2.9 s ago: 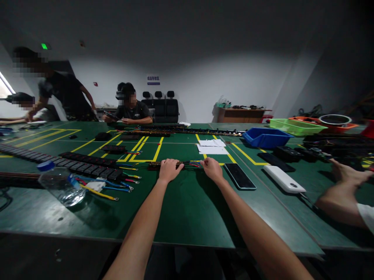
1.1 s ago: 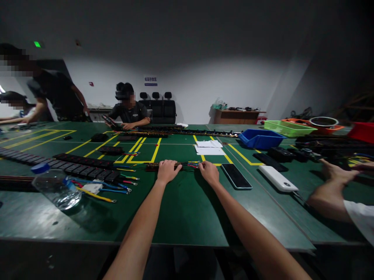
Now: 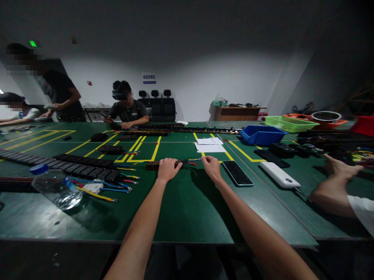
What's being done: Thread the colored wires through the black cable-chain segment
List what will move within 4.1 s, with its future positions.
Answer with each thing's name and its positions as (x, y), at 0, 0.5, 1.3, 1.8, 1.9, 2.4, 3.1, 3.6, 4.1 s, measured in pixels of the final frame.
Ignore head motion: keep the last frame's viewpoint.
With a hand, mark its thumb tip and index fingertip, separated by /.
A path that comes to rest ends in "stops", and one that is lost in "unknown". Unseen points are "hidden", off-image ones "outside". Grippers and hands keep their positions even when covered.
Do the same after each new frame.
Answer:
right hand: (202, 157)/(201, 161) (200, 163)/(200, 168) (200, 163)/(200, 167) (202, 157)/(199, 156) (202, 157)/(199, 157) (202, 167)/(199, 167) (204, 159)/(199, 157) (203, 167)/(199, 165) (203, 165)/(201, 166)

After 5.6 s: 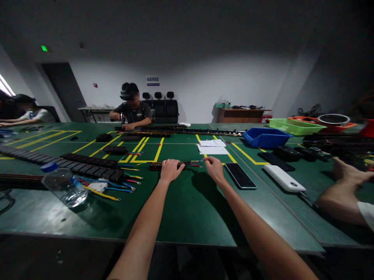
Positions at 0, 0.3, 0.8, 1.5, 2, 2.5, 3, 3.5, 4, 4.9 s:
right hand: (206, 161)/(202, 160) (206, 165)/(203, 165) (207, 163)/(203, 163) (205, 169)/(201, 168) (206, 161)/(202, 160) (206, 165)/(203, 165) (206, 165)/(203, 165) (207, 163)/(202, 161) (205, 167)/(202, 167) (204, 169)/(202, 168)

